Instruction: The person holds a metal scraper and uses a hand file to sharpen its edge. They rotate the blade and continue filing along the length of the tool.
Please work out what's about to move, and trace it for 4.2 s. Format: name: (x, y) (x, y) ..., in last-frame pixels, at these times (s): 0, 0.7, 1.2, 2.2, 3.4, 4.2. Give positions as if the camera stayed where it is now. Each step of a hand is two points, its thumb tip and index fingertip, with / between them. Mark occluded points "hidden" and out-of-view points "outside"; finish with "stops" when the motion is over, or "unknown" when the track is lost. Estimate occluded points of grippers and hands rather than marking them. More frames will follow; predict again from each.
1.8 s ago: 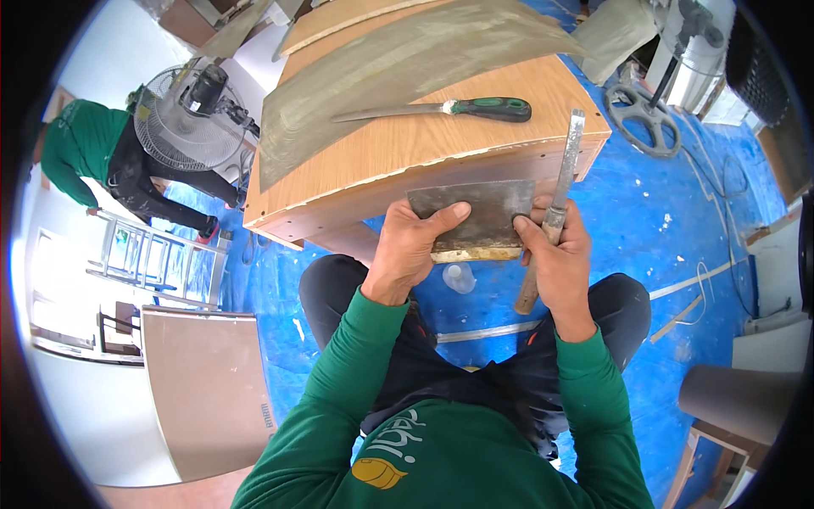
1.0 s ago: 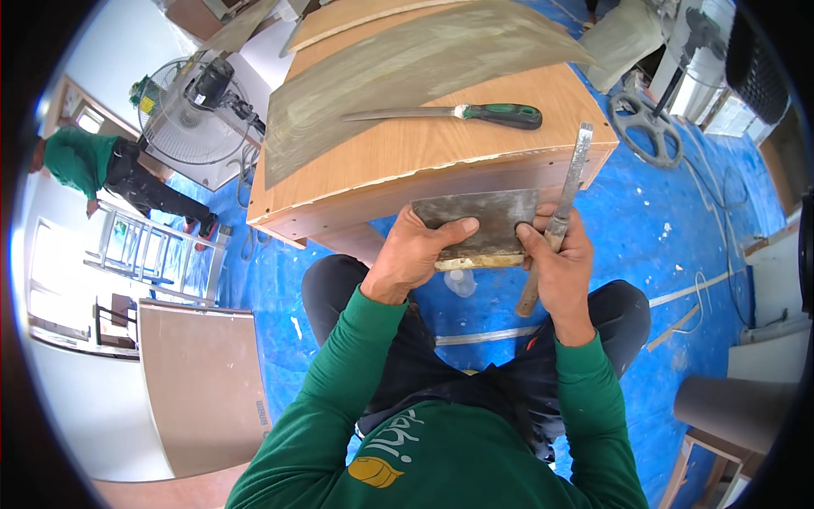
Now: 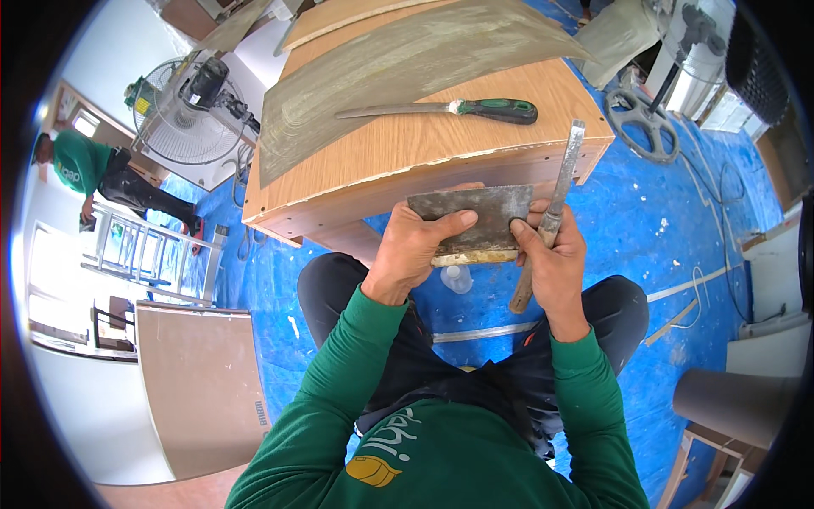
wide metal scraper with wooden grip: (472, 224) (472, 223) (472, 224) (479, 211) (367, 127) (370, 123)
chisel with wooden handle: (551, 220) (550, 221) (549, 221) (560, 228) (523, 241) (512, 246)
left hand: (477, 217)/(475, 192) (474, 212)/(462, 184) (472, 203)/(461, 181) (462, 251)/(466, 231) (363, 128)/(351, 119) (366, 126)/(355, 112)
right hand: (517, 224)/(529, 208) (517, 225)/(529, 208) (516, 225)/(528, 210) (527, 226)/(540, 212) (494, 247)/(500, 235) (484, 257)/(488, 244)

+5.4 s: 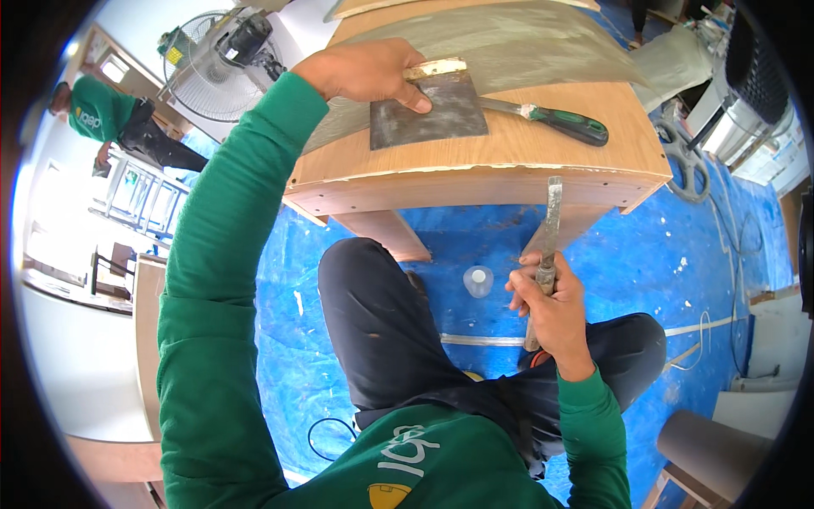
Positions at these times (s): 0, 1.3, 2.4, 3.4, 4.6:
wide metal scraper with wooden grip: (427, 106) (463, 250) (522, 237) (512, 273) (544, 305)
chisel with wooden handle: (547, 265) (586, 252) (429, 138) (426, 154) (295, 252)
left hand: (426, 112)/(415, 91) (458, 259)/(456, 245) (512, 250)/(512, 233) (507, 266)/(512, 259) (299, 278)/(292, 255)
right hand: (515, 275)/(523, 262) (557, 258)/(564, 249) (393, 155)/(382, 132) (579, 269)/(582, 242) (572, 291)/(568, 296)

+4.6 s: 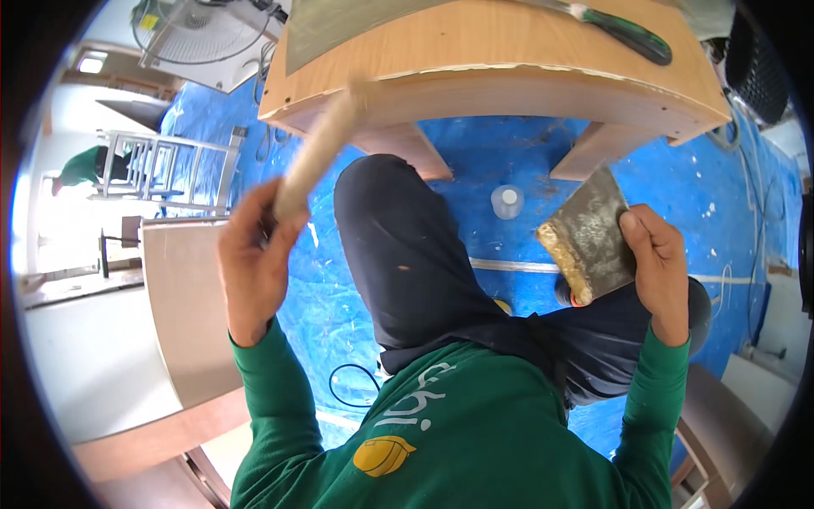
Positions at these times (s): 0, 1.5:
wide metal scraper with wooden grip: (590, 235) (609, 201)
chisel with wooden handle: (295, 185) (424, 340)
left hand: (301, 215)/(290, 189) (586, 226)/(602, 193)
right hand: (622, 222)/(615, 227) (669, 204)/(674, 216)

